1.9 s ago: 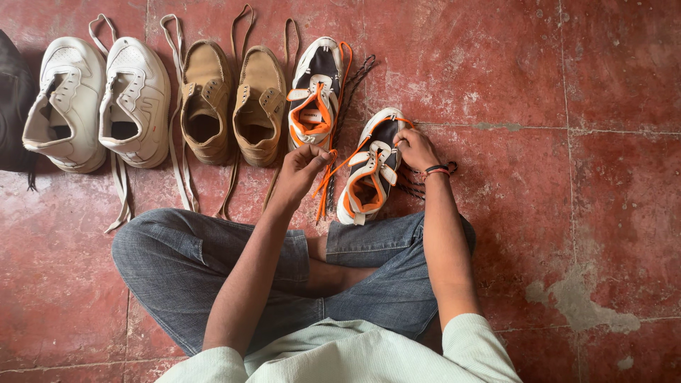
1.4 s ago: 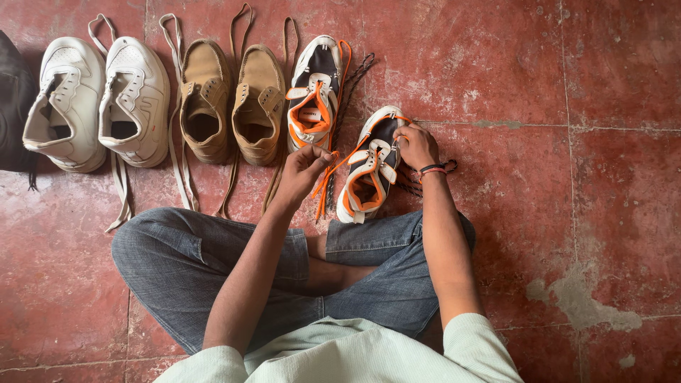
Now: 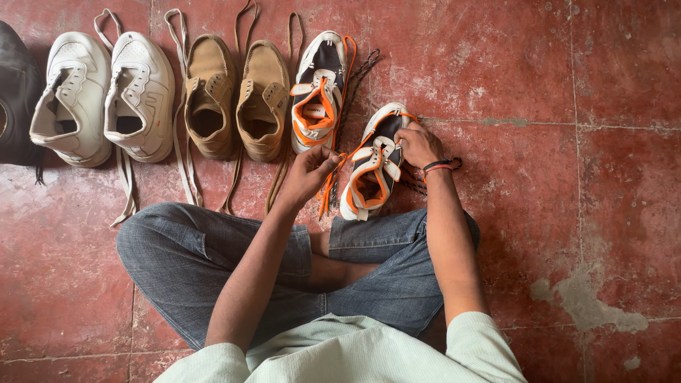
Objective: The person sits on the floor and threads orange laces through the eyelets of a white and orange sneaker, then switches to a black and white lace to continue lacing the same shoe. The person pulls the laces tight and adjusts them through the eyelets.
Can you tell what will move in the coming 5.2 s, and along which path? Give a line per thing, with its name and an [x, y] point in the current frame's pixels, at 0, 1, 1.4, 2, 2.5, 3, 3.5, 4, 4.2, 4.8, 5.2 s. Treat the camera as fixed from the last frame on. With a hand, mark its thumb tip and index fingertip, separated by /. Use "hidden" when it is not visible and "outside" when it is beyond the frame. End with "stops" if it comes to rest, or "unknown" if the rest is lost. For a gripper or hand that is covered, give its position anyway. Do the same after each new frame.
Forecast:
white, black and orange sneaker: [376, 162] [373, 160] [373, 160] [374, 163] [371, 173] [366, 226] stops
orange shoelace: [353, 152] [351, 151] [350, 150] [350, 155] [349, 162] [388, 230] [367, 263] [369, 270] [368, 276] [386, 269] [373, 249]
left hand: [337, 158]/[336, 164] [336, 158]/[335, 163] [335, 156]/[333, 162] [335, 162]/[333, 167] [331, 166]/[331, 170] [330, 274]/[330, 272] [346, 330]/[346, 325] [344, 336]/[343, 330] [340, 343]/[340, 333] [313, 318]/[313, 319] [355, 293]/[355, 296]
right hand: [405, 141]/[397, 142] [403, 140]/[396, 143] [404, 148]/[396, 141] [397, 154]/[395, 151] [397, 160]/[398, 158] [370, 305]/[369, 303] [351, 334]/[353, 331] [350, 330]/[351, 329] [344, 340]/[348, 339] [363, 328]/[367, 324] [347, 321]/[349, 316]

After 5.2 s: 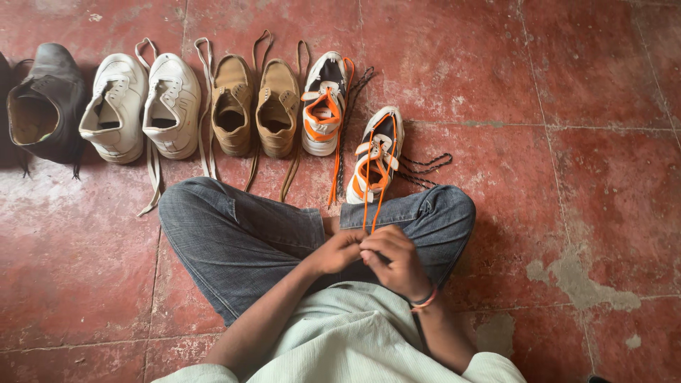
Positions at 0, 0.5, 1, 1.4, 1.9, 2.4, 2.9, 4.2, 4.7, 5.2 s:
white, black and orange sneaker: [377, 153] [377, 153] [377, 153] [377, 153] [377, 153] [377, 153] [377, 133] stops
orange shoelace: [380, 198] [378, 205] [378, 205] [378, 203] [374, 203] [359, 198] [400, 116] [385, 157] stops
left hand: [366, 250]/[366, 254] [364, 263]/[365, 261] [364, 260]/[366, 259] [364, 258]/[365, 257] [362, 250]/[366, 251] [362, 181]/[357, 171] [367, 124]/[364, 121] [366, 134]/[363, 124] [378, 141]/[370, 125] [379, 140]/[372, 126]
right hand: [363, 250]/[364, 245] [448, 229]/[450, 215] [502, 217]/[506, 195] [519, 209]/[522, 181] [498, 190]/[501, 155] [383, 159]/[362, 146] [469, 74]/[469, 71] [383, 120]/[381, 120] stops

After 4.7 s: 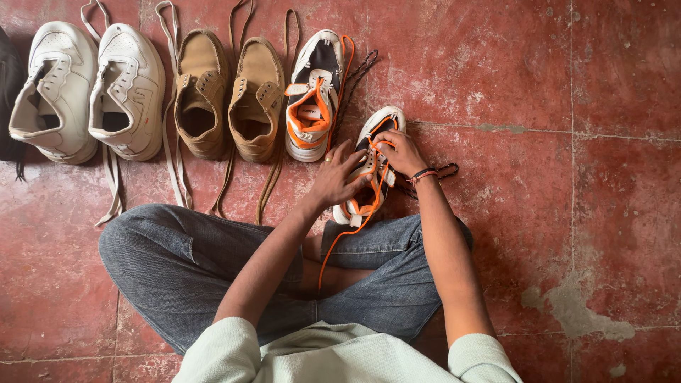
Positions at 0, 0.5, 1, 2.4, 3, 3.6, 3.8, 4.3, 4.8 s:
white, black and orange sneaker: [370, 167] [370, 166] [370, 167] [370, 164] [367, 178] [366, 194] [366, 197] [366, 217] [366, 217]
orange shoelace: [378, 189] [378, 189] [378, 189] [376, 194] [364, 223] [333, 286] [328, 284] [320, 233] [359, 242]
left hand: [370, 178]/[364, 151] [371, 178]/[365, 153] [370, 179]/[365, 154] [364, 158]/[360, 156] [318, 219]/[316, 213] [289, 349]/[292, 338] [279, 347]/[283, 333] [245, 296]/[238, 289] [309, 266]/[316, 237]
right hand: [378, 144]/[377, 143] [378, 145]/[376, 144] [378, 146]/[376, 144] [375, 153]/[370, 148] [387, 160]/[383, 150] [379, 184]/[378, 176] [373, 190]/[372, 184] [313, 310]/[304, 301] [320, 300]/[319, 294]

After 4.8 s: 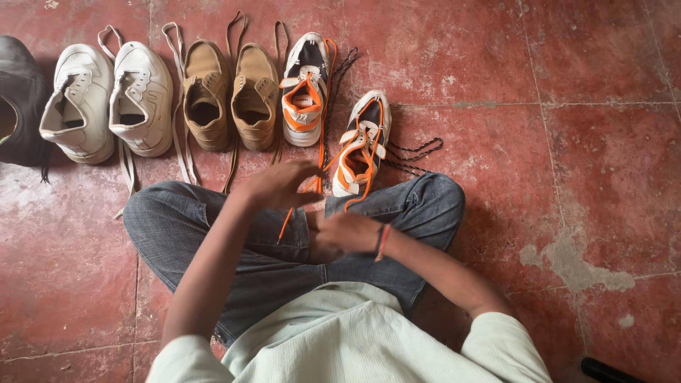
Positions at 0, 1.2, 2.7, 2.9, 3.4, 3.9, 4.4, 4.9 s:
white, black and orange sneaker: [363, 143] [377, 122] stops
orange shoelace: [364, 189] [408, 152] [402, 154] stops
left hand: [321, 199]/[324, 178] [377, 125]/[367, 108] [374, 130]/[365, 111] [375, 128]/[364, 110] [373, 126]/[365, 108] [372, 122]/[368, 107] [374, 132]/[374, 124] [374, 131]/[367, 125]
right hand: [335, 247]/[333, 241] [392, 119]/[391, 116] [385, 123]/[380, 121] [384, 124]/[380, 121] [384, 124]/[377, 124] [385, 124]/[376, 113] [384, 122]/[379, 112] [393, 115]/[384, 105]

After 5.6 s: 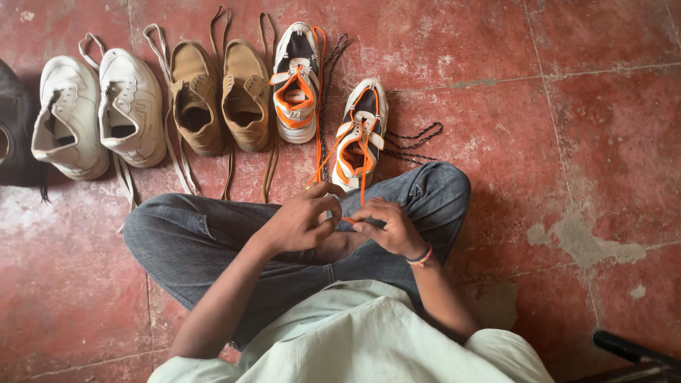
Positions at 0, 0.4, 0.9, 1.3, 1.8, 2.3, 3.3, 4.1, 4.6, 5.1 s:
orange shoelace: [364, 170] [375, 175] [381, 179] [366, 177] [364, 162] [366, 161] [362, 162] [364, 159] [363, 159] [351, 172]
left hand: [334, 222]/[335, 216] [298, 224]/[286, 213] [293, 244]/[287, 246] [315, 227]/[306, 228] [332, 183]/[320, 193] [328, 185]/[326, 182] [338, 191]/[338, 185] [340, 191]/[343, 184] [344, 189]/[344, 185] [329, 200]/[327, 199]
right hand: [354, 227]/[355, 220] [376, 226]/[374, 225] [390, 230]/[392, 231] [369, 206]/[370, 213] [372, 183]/[372, 187] [371, 184]/[371, 187] [370, 180]/[369, 182] [362, 182]/[362, 185] stops

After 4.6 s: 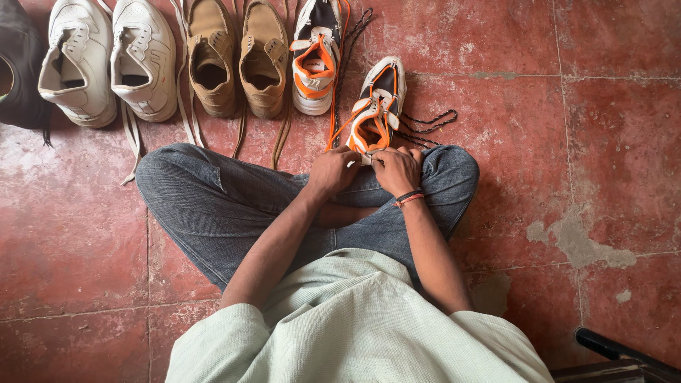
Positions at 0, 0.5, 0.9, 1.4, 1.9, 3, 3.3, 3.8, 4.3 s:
orange shoelace: [381, 136] [368, 148] [364, 151] [352, 156] [350, 158] [360, 159] [362, 159] [376, 161] [376, 161]
left hand: [360, 164]/[360, 160] [344, 173]/[342, 172] [334, 167]/[334, 164] [321, 171]/[324, 173] [329, 184]/[327, 173] [347, 167]/[346, 167] [349, 170]/[348, 170] [299, 169]/[301, 168] [323, 172]/[320, 168]
right hand: [374, 161]/[374, 160] [375, 163]/[376, 162] [375, 162]/[375, 161] [376, 162]/[375, 160] [376, 162]/[375, 160] [375, 160]/[377, 162] [375, 157]/[377, 160] [440, 162]/[439, 166] [426, 174]/[425, 175]

